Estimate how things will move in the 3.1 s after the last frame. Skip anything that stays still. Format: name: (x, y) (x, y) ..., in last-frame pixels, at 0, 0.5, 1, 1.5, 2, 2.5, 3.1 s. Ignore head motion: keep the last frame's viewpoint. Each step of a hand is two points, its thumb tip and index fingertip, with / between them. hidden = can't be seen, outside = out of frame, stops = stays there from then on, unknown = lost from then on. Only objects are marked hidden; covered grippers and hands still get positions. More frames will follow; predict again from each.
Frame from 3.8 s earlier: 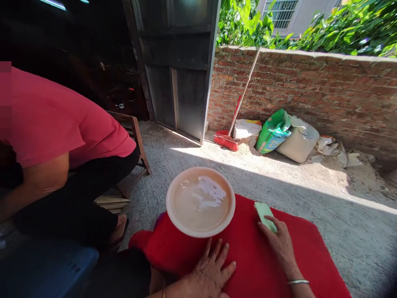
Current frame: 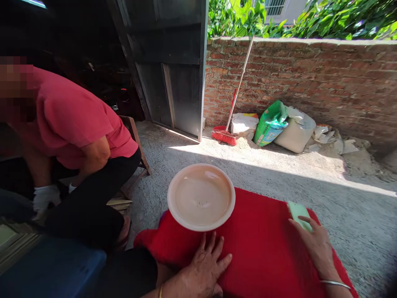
light green scrub brush: (300, 217) (249, 224) (288, 231) (260, 225) (310, 257) (231, 259) (230, 231)
left hand: outside/(231, 257) (223, 294)/(230, 254) (214, 291)/(220, 248) (210, 290)/(216, 254) outside/(209, 294) (203, 276)/(198, 262) (204, 273)/(197, 259)
right hand: (292, 219)/(296, 220) (251, 231)/(252, 227) (269, 227)/(273, 228) (253, 228)/(258, 226) (303, 262)/(306, 259) (230, 278)/(230, 264) (224, 242)/(227, 234)

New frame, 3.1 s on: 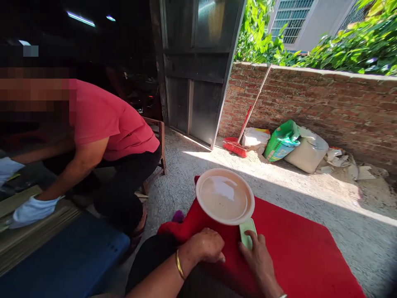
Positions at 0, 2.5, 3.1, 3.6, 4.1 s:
light green scrub brush: (247, 233) hidden outside outside hidden
left hand: (226, 264)/(218, 252) (207, 233)/(207, 233) (210, 233)/(207, 231) (209, 239)/(209, 225) (208, 241)/(212, 220)

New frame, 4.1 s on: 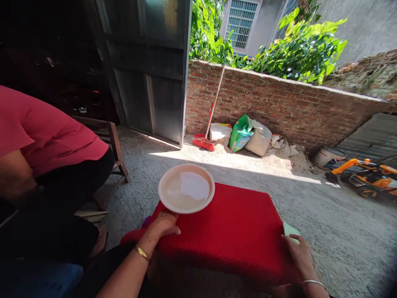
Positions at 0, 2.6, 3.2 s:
light green scrub brush: hidden (264, 191) (224, 199)
left hand: (176, 234)/(180, 214) (176, 235)/(180, 225) (178, 234)/(177, 226)

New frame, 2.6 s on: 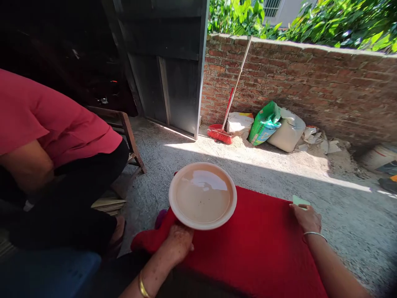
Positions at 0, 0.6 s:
light green scrub brush: (301, 204) (247, 208)
right hand: (292, 202)/(296, 205) (241, 215)/(245, 212)

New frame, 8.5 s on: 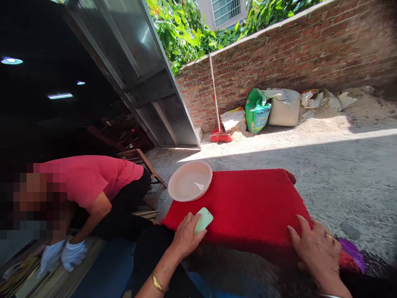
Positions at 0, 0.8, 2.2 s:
light green scrub brush: (202, 220) hidden (253, 230)
left hand: (202, 231)/(201, 218) (218, 243)/(221, 218) (210, 237)/(210, 217)

